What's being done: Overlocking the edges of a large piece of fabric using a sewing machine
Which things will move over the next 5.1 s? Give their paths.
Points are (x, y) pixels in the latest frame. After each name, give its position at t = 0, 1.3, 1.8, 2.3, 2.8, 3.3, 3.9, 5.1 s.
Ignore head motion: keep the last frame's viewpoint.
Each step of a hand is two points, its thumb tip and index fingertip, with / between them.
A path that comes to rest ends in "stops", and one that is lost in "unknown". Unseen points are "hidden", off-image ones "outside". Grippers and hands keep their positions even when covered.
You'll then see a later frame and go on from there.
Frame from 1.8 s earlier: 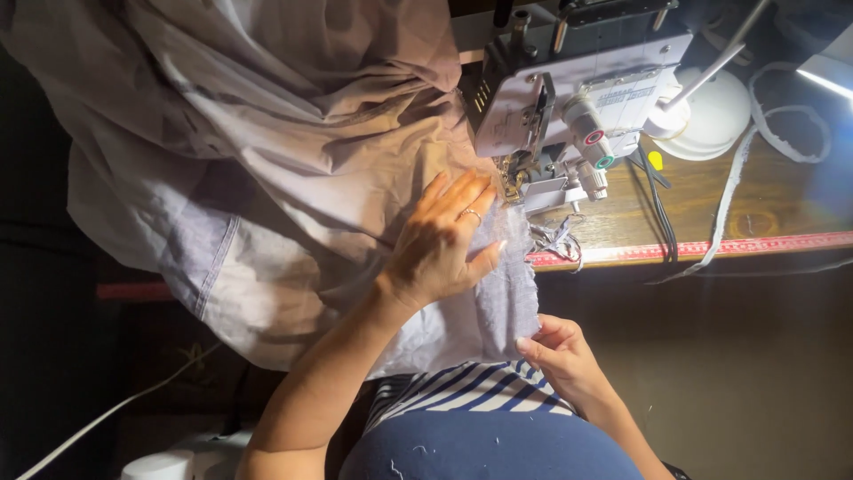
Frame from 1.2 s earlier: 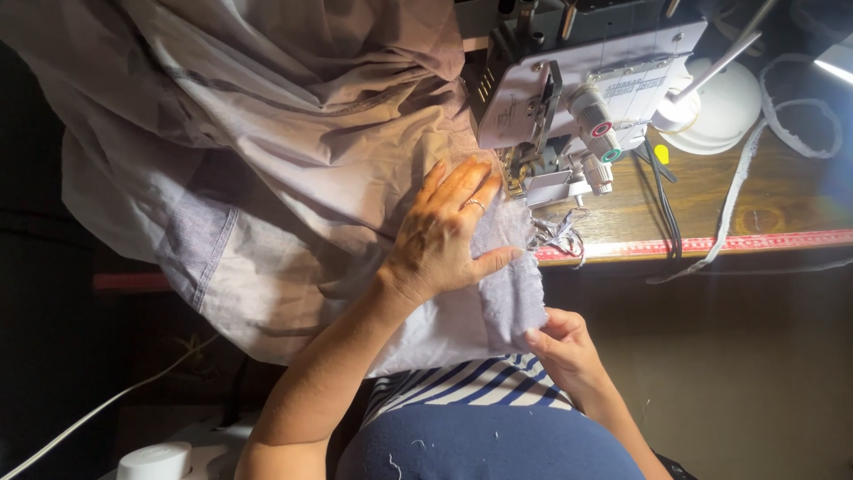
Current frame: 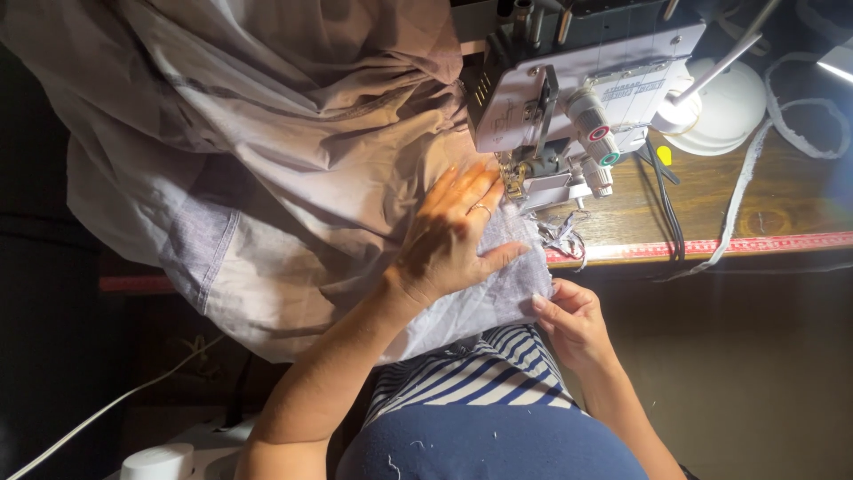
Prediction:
large pale lilac striped fabric: (273, 171) (273, 156) (276, 146) (274, 140) (276, 134) (275, 127) (276, 121) (370, 72)
left hand: (526, 251)/(500, 184) (519, 233)/(483, 153) (500, 221)/(468, 137) (492, 207)/(477, 94) (490, 191)/(487, 71) (485, 182)/(488, 56) (478, 161)/(480, 48) outside
right hand: (529, 298)/(535, 305) (515, 290)/(509, 276) (518, 291)/(504, 271) (517, 290)/(509, 273) (515, 286)/(507, 258) (520, 277)/(510, 263) (528, 256)/(531, 263) (502, 298)/(497, 284)

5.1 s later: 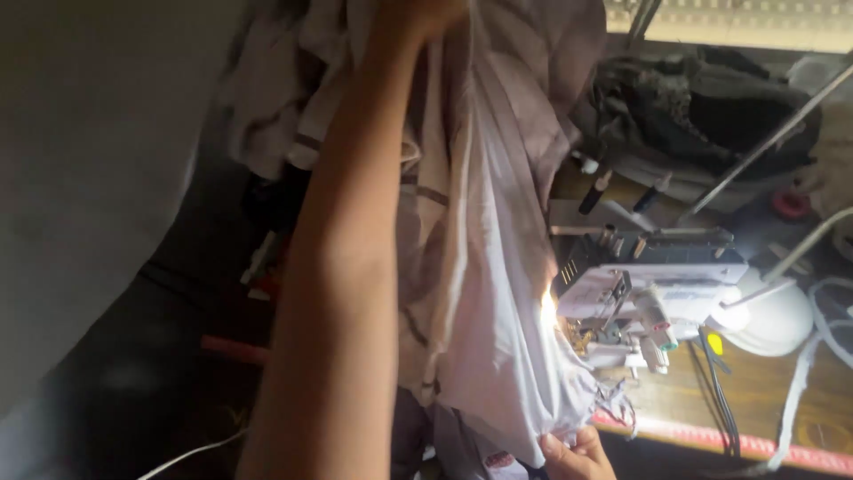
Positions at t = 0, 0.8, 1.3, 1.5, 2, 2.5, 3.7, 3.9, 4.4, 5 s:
large pale lilac striped fabric: (473, 227) (325, 387) (429, 320) (427, 308) (424, 303) (426, 307) (424, 308) (423, 303) stops
left hand: (449, 15)/(459, 7) (201, 299)/(192, 286) (578, 448)/(576, 380) (540, 400)/(524, 327) (584, 408)/(565, 349) (582, 403)/(564, 344) (572, 393)/(565, 334) (574, 394)/(560, 334) (556, 386)/(553, 315) (574, 393)/(563, 341)
right hand: (544, 441)/(540, 425) outside outside outside outside outside outside outside (588, 476)/(584, 477) (586, 460)/(580, 458)

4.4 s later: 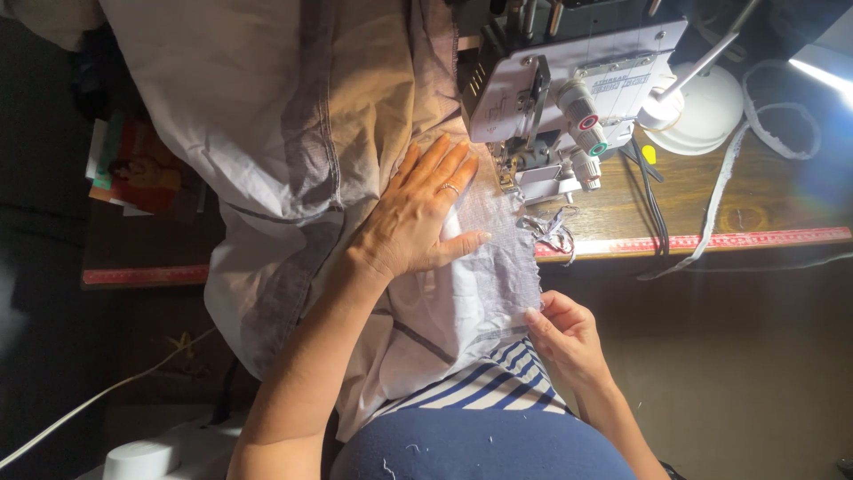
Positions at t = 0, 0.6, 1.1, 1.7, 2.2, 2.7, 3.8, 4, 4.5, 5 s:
left hand: (487, 236)/(475, 160) (505, 238)/(489, 187) (510, 241)/(487, 173) (510, 242)/(486, 189) (500, 231)/(488, 180) (487, 213)/(483, 159) (517, 237)/(484, 153) (515, 234)/(482, 147) (523, 252)/(494, 174) (516, 239)/(490, 159)
right hand: (531, 314)/(527, 315) (529, 300)/(523, 300) (530, 286)/(525, 286) (537, 265)/(531, 268) (535, 251)/(530, 255) (518, 287)/(515, 282) (507, 286)/(505, 285) (514, 281)/(513, 283) (515, 274)/(512, 276) (516, 269)/(518, 272)

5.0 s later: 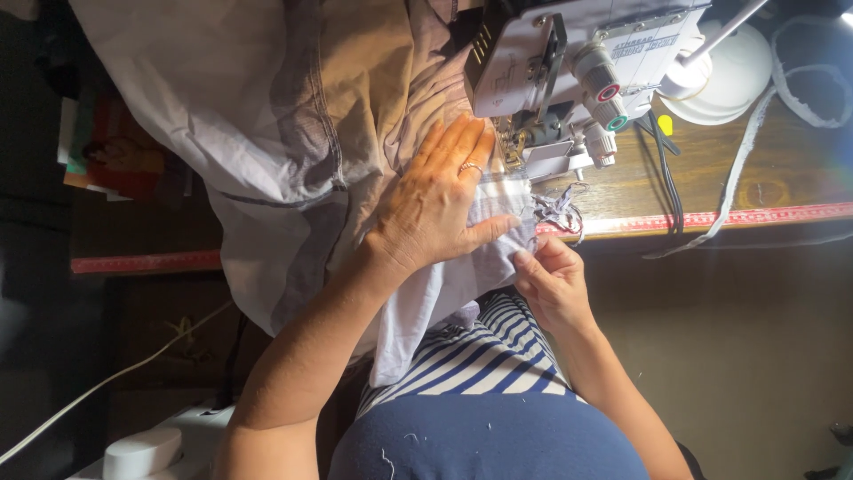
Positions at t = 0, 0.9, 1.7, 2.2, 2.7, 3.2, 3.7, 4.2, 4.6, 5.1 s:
large pale lilac striped fabric: (309, 160) (309, 160) (309, 157) (307, 156) (311, 154) (308, 147) (306, 149) (303, 144) (297, 140) (296, 131)
left hand: (519, 222)/(490, 135) (513, 218)/(492, 149) (511, 225)/(480, 126) (511, 221)/(475, 115) (512, 216)/(488, 134) (518, 222)/(483, 124) (514, 220)/(475, 116) (513, 221)/(476, 120) (506, 210)/(471, 95) (504, 196)/(465, 87)
right hand: (518, 251)/(520, 255) (523, 239)/(519, 238) (530, 250)/(529, 258) (527, 282)/(532, 278) (510, 290)/(500, 278) (522, 274)/(518, 279) (510, 292)/(501, 283) (523, 273)/(515, 276) (516, 272)/(505, 262) (518, 263)/(508, 260)

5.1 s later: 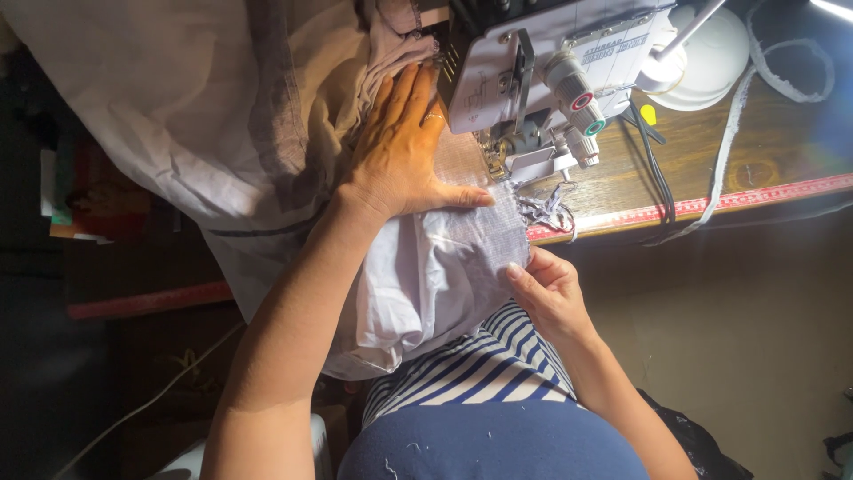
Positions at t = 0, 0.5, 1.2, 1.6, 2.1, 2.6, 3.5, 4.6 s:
large pale lilac striped fabric: (277, 160) (269, 146) (255, 138) (252, 132) (254, 134) (248, 137) (251, 127) (266, 115)
left hand: (491, 206)/(443, 99) (485, 193)/(437, 85) (474, 176)/(439, 51) (452, 130)/(436, 42) (452, 51)/(427, 34) (433, 22)/(421, 12) (417, 38)/(411, 22) (411, 28)/(418, 33)
right hand: (513, 270)/(502, 266) (512, 258)/(511, 265) (519, 280)/(505, 279) (518, 281)/(504, 267) (510, 268)/(504, 267) (516, 267)/(521, 283) (502, 256)/(504, 266) (520, 246)/(517, 258)

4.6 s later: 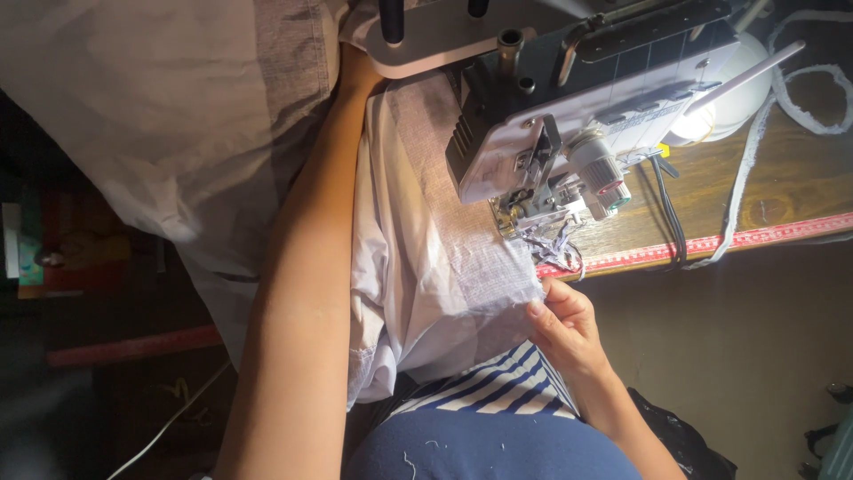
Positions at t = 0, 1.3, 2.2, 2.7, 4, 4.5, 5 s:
large pale lilac striped fabric: (253, 167) (283, 212) (273, 205) (271, 205) (260, 190) (226, 137) (222, 143)
left hand: (412, 63)/(419, 64) (454, 188)/(448, 176) (442, 154)/(440, 152) (459, 150)/(454, 97) (452, 111)/(426, 56) (446, 160)/(399, 92) (504, 296)/(462, 197)
right hand: (528, 303)/(525, 315) (520, 381)/(534, 397) (526, 360)/(519, 370) (525, 348)/(519, 360) (519, 321)/(502, 311) (516, 312)/(514, 327) unknown

